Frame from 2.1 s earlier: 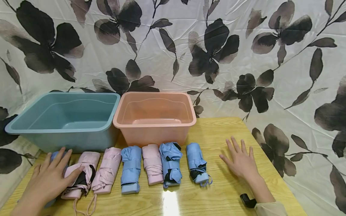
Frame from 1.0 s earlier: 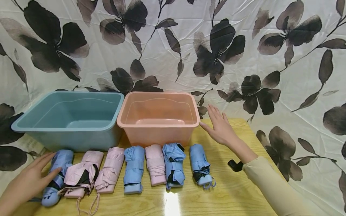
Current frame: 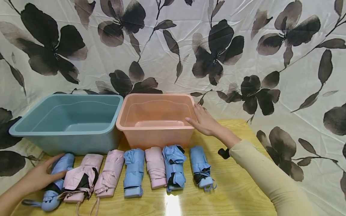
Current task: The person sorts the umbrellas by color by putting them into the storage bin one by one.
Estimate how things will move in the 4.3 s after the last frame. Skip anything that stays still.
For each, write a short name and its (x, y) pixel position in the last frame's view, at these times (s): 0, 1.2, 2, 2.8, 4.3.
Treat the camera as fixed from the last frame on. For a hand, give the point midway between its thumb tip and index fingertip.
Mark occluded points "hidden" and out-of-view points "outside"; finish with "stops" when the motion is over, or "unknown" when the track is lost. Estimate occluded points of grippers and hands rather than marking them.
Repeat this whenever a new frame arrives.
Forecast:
blue folded umbrella with rounded handle: (58, 180) (55, 179) (55, 148) (91, 101) (110, 115)
left hand: (62, 161) (53, 159) (38, 133) (79, 88) (108, 109)

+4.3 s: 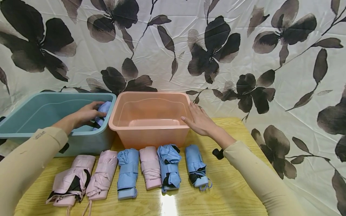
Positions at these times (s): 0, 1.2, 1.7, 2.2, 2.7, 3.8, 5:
blue folded umbrella with rounded handle: (102, 115) (99, 122) (103, 121) stops
left hand: (100, 108) (107, 109) (103, 104) (90, 109) (80, 138) (83, 164) (73, 165)

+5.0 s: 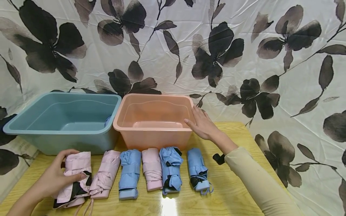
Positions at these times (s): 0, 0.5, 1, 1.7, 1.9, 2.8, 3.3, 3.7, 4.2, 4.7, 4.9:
pink folded umbrella with black lining: (75, 179) (72, 168) (102, 133) (154, 99) (160, 99) (176, 117) (177, 121) (178, 123) (175, 124) stops
left hand: (78, 163) (69, 151) (94, 121) (147, 87) (155, 88) (171, 109) (173, 117) (174, 119) (173, 120) (173, 117) (172, 112)

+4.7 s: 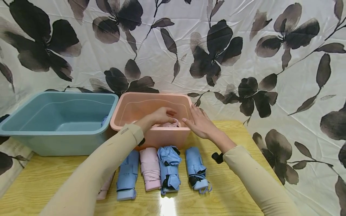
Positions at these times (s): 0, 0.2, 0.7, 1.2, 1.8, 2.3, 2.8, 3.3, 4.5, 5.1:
pink folded umbrella: (108, 182) (108, 182) (108, 182) (108, 182) (108, 182) (101, 176) (101, 176) (103, 177) (109, 153) (125, 131)
left hand: (171, 117) (170, 112) (155, 111) (135, 124) (115, 151) (108, 160) (111, 161) (110, 161) (106, 142) (122, 122)

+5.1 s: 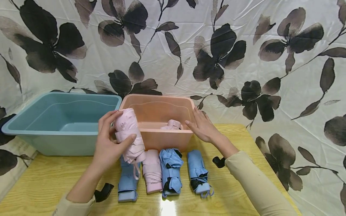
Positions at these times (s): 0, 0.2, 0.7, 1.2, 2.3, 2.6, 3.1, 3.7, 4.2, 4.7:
pink folded umbrella: (130, 136) (139, 123) (155, 104) (164, 107) (165, 118) (165, 121) (164, 123) (162, 125) stops
left hand: (125, 124) (133, 112) (149, 94) (161, 98) (163, 114) (164, 119) (162, 122) (162, 123) (161, 118) (160, 111)

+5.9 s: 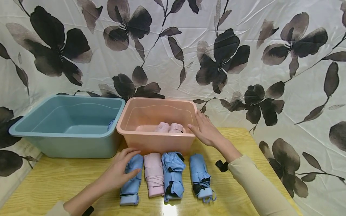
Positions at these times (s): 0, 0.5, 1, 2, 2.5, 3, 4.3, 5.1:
blue folded umbrella with flat handle: (132, 179) (133, 179) (135, 179) (133, 177) (119, 155) (93, 117) (97, 117) (106, 124)
left hand: (136, 159) (137, 167) (139, 168) (135, 164) (117, 143) (90, 108) (100, 110) (106, 124)

